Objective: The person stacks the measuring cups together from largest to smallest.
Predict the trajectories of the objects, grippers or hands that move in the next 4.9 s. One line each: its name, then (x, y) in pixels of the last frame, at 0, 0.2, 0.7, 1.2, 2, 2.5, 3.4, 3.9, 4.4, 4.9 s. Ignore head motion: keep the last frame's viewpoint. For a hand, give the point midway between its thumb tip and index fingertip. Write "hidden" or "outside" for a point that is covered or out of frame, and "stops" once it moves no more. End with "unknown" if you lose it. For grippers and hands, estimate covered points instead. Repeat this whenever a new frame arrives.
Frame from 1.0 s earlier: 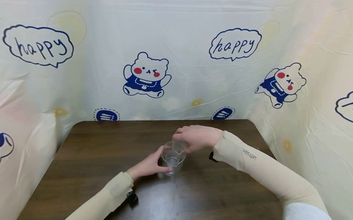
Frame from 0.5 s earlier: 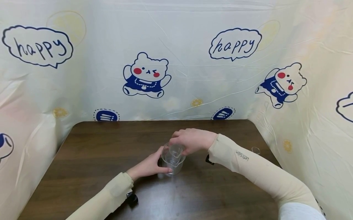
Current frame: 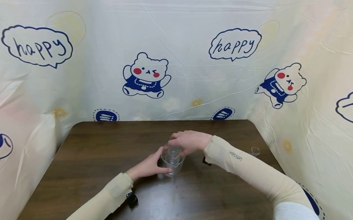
right hand: (168, 153) (168, 155) (167, 156) (166, 157) (166, 157) (166, 156) (175, 151) (185, 150) (193, 150) (196, 150)

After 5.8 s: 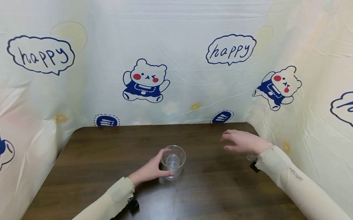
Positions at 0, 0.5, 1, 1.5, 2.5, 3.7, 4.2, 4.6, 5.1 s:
small clear glass measuring cup: (252, 157) (252, 157) (252, 157) (253, 154) (253, 153) (248, 155) (244, 155) (240, 155) (234, 156)
right hand: (218, 146) (232, 147) (240, 150) (247, 153) (250, 155) (245, 155) (241, 154) (236, 156) (231, 156)

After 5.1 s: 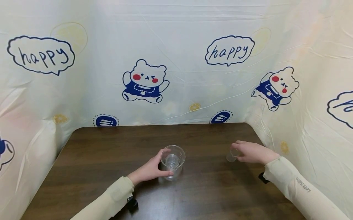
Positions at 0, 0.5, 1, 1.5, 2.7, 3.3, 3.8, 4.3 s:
small clear glass measuring cup: (233, 155) (227, 155) (221, 152) (213, 153) (195, 151) (187, 151) (179, 152) (175, 156)
right hand: (230, 156) (223, 155) (217, 152) (209, 152) (192, 149) (184, 150) (176, 152) (170, 156)

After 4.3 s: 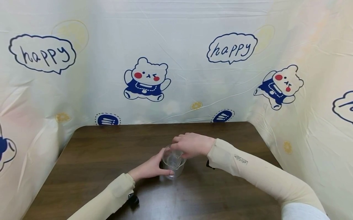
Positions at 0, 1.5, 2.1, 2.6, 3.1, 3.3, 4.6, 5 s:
right hand: (172, 154) (168, 158) (167, 158) (166, 156) (171, 152) (174, 151) (197, 149) (199, 148)

